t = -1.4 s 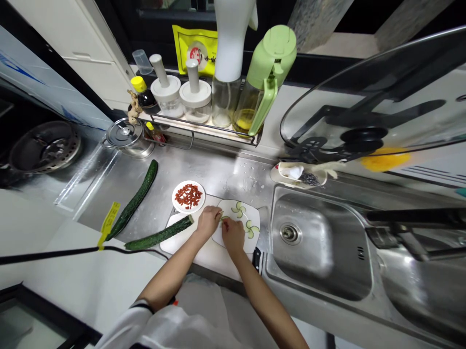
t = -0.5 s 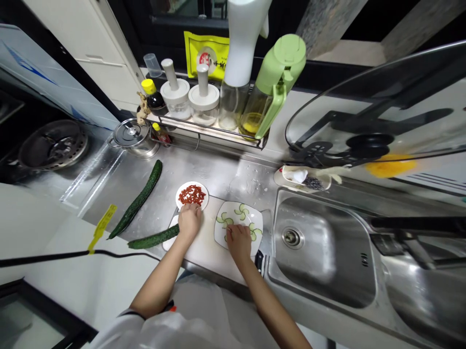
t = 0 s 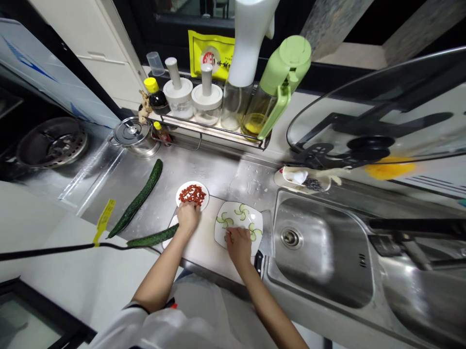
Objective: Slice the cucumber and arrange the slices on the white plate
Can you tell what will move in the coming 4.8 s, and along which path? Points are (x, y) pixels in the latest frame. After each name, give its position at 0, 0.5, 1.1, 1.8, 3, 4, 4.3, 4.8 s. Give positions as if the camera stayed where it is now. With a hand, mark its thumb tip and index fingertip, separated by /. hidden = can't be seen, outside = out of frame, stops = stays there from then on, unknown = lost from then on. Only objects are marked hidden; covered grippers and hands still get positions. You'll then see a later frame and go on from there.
left hand: (197, 206)/(198, 207) (198, 208)/(201, 210) (223, 219)/(224, 222) (223, 217)/(224, 220) (188, 208)/(190, 208) (242, 212)/(243, 214) stops
right hand: (230, 232)/(227, 231) (231, 234)/(228, 231) (231, 228)/(228, 226) (230, 227)/(225, 222) (231, 232)/(226, 229) (249, 223)/(245, 218) (248, 221)/(244, 214) (246, 221)/(242, 213)

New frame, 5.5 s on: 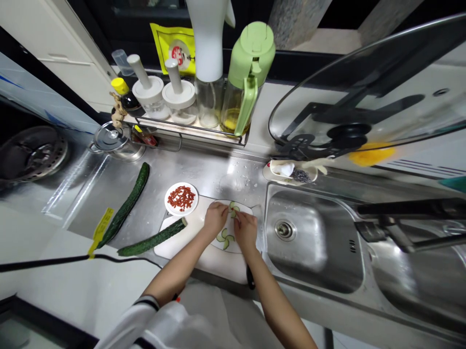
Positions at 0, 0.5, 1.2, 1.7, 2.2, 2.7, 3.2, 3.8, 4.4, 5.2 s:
red goji berry: hidden hidden hidden hidden (227, 221) hidden hidden hidden (244, 228) (244, 228)
left hand: (227, 209)/(230, 208) (192, 214)/(195, 211) (178, 211)/(180, 209) (176, 209)/(178, 211) (225, 223)/(227, 222) (242, 229)/(241, 231) (243, 229)/(241, 230) (241, 229)/(240, 232) (235, 230)/(235, 232) (180, 211)/(182, 213)
right hand: (238, 218)/(234, 211) (236, 223)/(233, 216) (231, 229)/(227, 222) (230, 230)/(227, 223) (251, 237)/(248, 232) (251, 237)/(247, 231) (250, 236)/(245, 228) (250, 235)/(245, 228) (250, 235)/(246, 229) (228, 240)/(223, 235)

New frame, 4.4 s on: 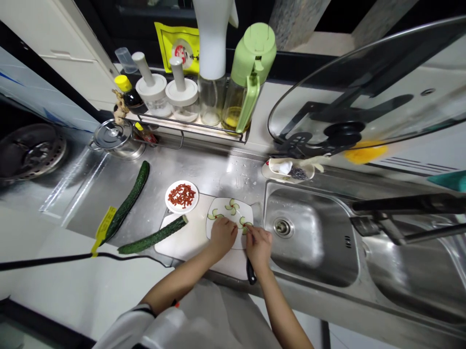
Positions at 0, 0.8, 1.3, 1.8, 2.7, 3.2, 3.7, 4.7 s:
left hand: (235, 227)/(235, 228) (180, 209)/(182, 210) (182, 208)/(183, 210) (210, 229)/(213, 229) (224, 237)/(225, 238) (223, 237)/(225, 237) (224, 237)/(225, 238) (215, 232)/(219, 230)
right hand: (250, 232)/(246, 225) (228, 236)/(224, 231) (229, 237)/(225, 233) (235, 238)/(230, 234) (232, 243)/(226, 236) (231, 243)/(226, 236) (231, 242)/(226, 236) (237, 243)/(232, 236)

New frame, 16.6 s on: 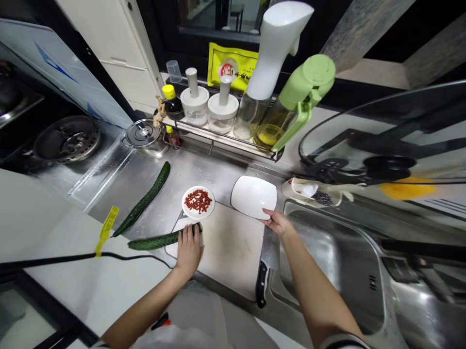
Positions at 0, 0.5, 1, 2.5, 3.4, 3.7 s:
cucumber with cut end: (165, 239) (165, 239) (165, 239) (200, 249) stops
black-handled kitchen knife: (266, 261) (266, 261) (266, 261) (249, 264) (242, 264) (242, 270)
left hand: (200, 244)/(197, 226) (200, 243)/(196, 225) (199, 243)/(197, 226) (228, 252)/(230, 238) (234, 254)/(241, 249) (235, 255)/(241, 249)

